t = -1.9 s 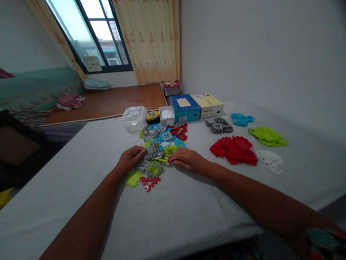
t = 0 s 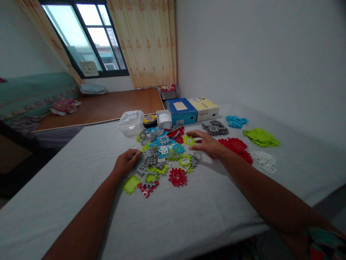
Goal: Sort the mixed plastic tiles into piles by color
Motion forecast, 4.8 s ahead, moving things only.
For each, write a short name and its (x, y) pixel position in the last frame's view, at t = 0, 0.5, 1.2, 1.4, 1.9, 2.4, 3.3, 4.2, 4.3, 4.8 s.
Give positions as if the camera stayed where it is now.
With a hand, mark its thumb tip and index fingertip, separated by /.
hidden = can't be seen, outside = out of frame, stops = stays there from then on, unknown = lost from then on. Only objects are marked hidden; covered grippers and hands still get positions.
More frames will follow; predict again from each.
lime green square tile: (189, 140) (224, 133) (259, 131) hidden hidden hidden hidden hidden hidden hidden
right hand: (190, 150)/(185, 136) (225, 138)/(221, 129) (260, 134)/(259, 127) (238, 132)/(235, 127) (185, 166)/(182, 162) (186, 167)/(183, 163) (254, 157)/(249, 150) (216, 147)/(211, 139) (202, 150)/(196, 144) (175, 149)/(176, 151)

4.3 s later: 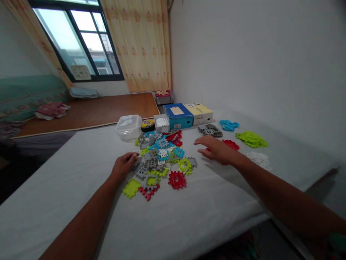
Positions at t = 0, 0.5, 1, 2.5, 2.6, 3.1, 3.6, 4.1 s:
small white lattice tile: hidden hidden hidden (186, 154) (186, 154) (185, 152) (248, 153) (263, 154)
right hand: (200, 151)/(194, 146) (174, 152)/(174, 154) (166, 157)/(162, 148) (185, 158)/(181, 152) (185, 159)/(181, 153) (185, 154)/(182, 154) (245, 147)/(244, 147) (266, 150)/(265, 147)

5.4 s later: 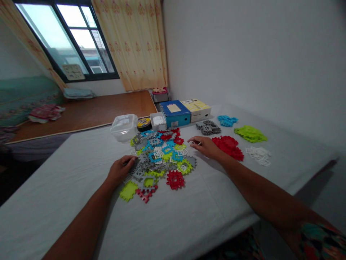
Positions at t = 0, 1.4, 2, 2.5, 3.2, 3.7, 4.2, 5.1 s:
small white lattice tile: (182, 152) (182, 151) (190, 147) (259, 139) hidden hidden hidden hidden
lime green frame tile: (180, 147) (180, 147) (180, 147) (180, 147) (180, 147) (180, 148) (181, 146) (245, 124)
right hand: (191, 145)/(189, 144) (182, 154)/(180, 150) (190, 149)/(190, 148) (256, 141)/(257, 140) (251, 141)/(251, 137) (185, 150)/(182, 148) (183, 151)/(179, 144) (249, 124)/(251, 124)

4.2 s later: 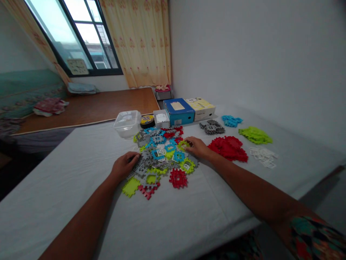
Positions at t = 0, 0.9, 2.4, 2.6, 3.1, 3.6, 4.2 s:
lime green frame tile: (184, 145) (250, 126) hidden hidden hidden hidden hidden
blue toothed tile: (179, 156) (179, 156) (185, 153) (185, 154) (225, 121) (232, 120) hidden
right hand: (185, 150)/(182, 142) (254, 126)/(256, 125) (186, 157)/(185, 150) (187, 155)/(185, 151) (227, 119)/(229, 117) (237, 116)/(236, 115) (178, 150)/(169, 149)

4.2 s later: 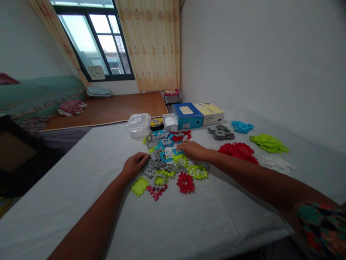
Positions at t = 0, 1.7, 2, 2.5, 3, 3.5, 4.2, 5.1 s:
blue frame tile: (178, 149) (238, 124) hidden hidden hidden hidden hidden hidden
grey toothed tile: (203, 165) (203, 165) (202, 161) (210, 146) (216, 130) (222, 130) hidden hidden
lime green ring tile: (200, 172) (200, 172) (200, 172) (200, 172) (200, 172) (200, 165) (210, 149) hidden
right hand: (186, 153)/(177, 152) (231, 125)/(228, 123) (209, 169)/(197, 162) (209, 151)/(206, 144) (212, 130)/(212, 124) (199, 173)/(192, 162) (208, 157)/(202, 146) (215, 150)/(210, 145)

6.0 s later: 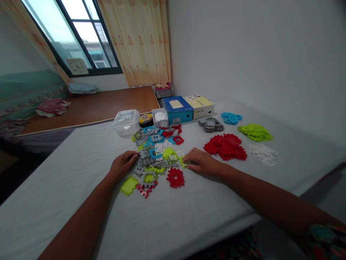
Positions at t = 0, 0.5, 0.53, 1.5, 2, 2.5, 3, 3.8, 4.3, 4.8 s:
white square grid tile: (187, 162) (205, 144) (209, 141) hidden hidden hidden hidden hidden hidden hidden
lime green pentagon tile: (183, 163) (183, 163) (183, 163) (186, 162) (204, 156) (258, 126) hidden hidden hidden hidden
small white lattice tile: (180, 154) (180, 154) (180, 154) (180, 154) (180, 154) (180, 154) (180, 154) (185, 155) (218, 158) (268, 151)
right hand: (187, 166)/(183, 164) (204, 146)/(199, 145) (210, 144)/(206, 143) (191, 170)/(184, 160) (205, 163)/(201, 153) (255, 125)/(259, 123) (237, 124)/(237, 121) (187, 156)/(185, 156) (220, 155)/(215, 155) (268, 148)/(266, 146)

